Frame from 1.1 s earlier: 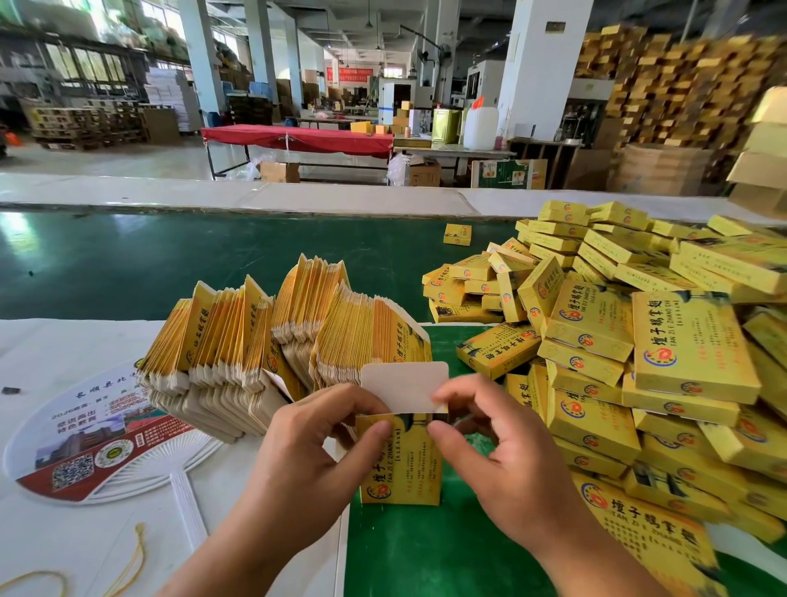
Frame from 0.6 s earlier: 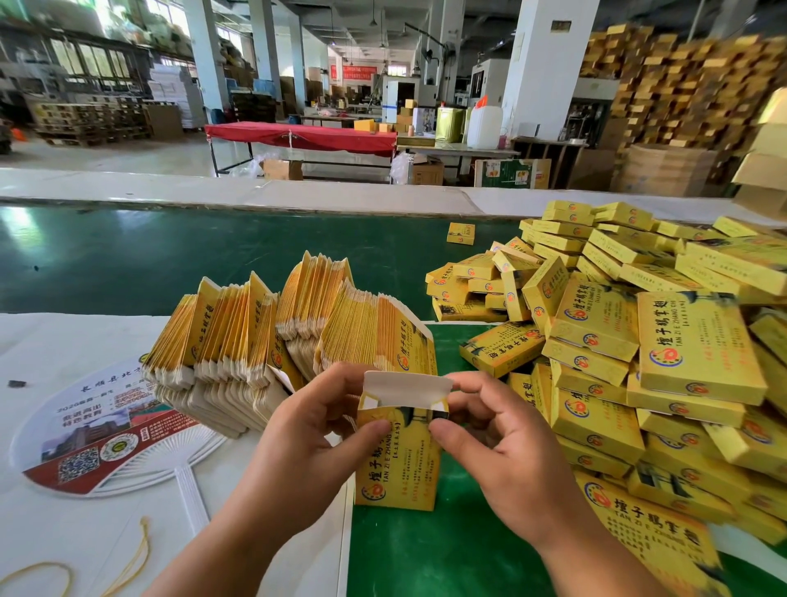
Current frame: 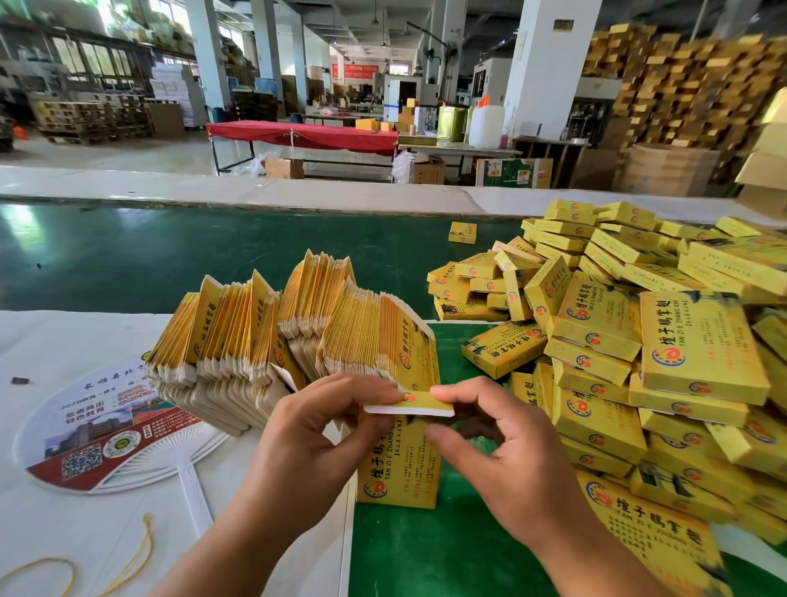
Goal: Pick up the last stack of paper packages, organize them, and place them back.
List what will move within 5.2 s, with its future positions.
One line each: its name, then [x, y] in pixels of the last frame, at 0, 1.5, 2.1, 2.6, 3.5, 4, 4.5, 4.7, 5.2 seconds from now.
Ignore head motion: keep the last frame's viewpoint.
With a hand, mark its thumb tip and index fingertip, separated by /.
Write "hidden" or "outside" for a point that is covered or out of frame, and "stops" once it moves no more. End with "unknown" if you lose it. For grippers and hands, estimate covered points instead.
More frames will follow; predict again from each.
yellow printed paper box: [401, 453] [400, 444] [412, 445] [405, 444] [404, 466] [388, 446] [424, 427] [435, 445] [683, 549]
left hand: [386, 417]/[399, 397] [436, 452]/[392, 366] [436, 495]/[421, 387] [431, 481]/[404, 374] [389, 395]/[414, 416] [345, 388]/[374, 413] [412, 436]/[428, 413] [411, 436]/[419, 404] [423, 441]/[430, 449]
right hand: [425, 432]/[427, 396] [435, 415]/[437, 402] [431, 411]/[432, 424] [422, 417]/[409, 396] [413, 437]/[394, 401] [416, 444]/[414, 399] [451, 398]/[445, 376] [475, 442]/[455, 393] [721, 512]/[705, 498]

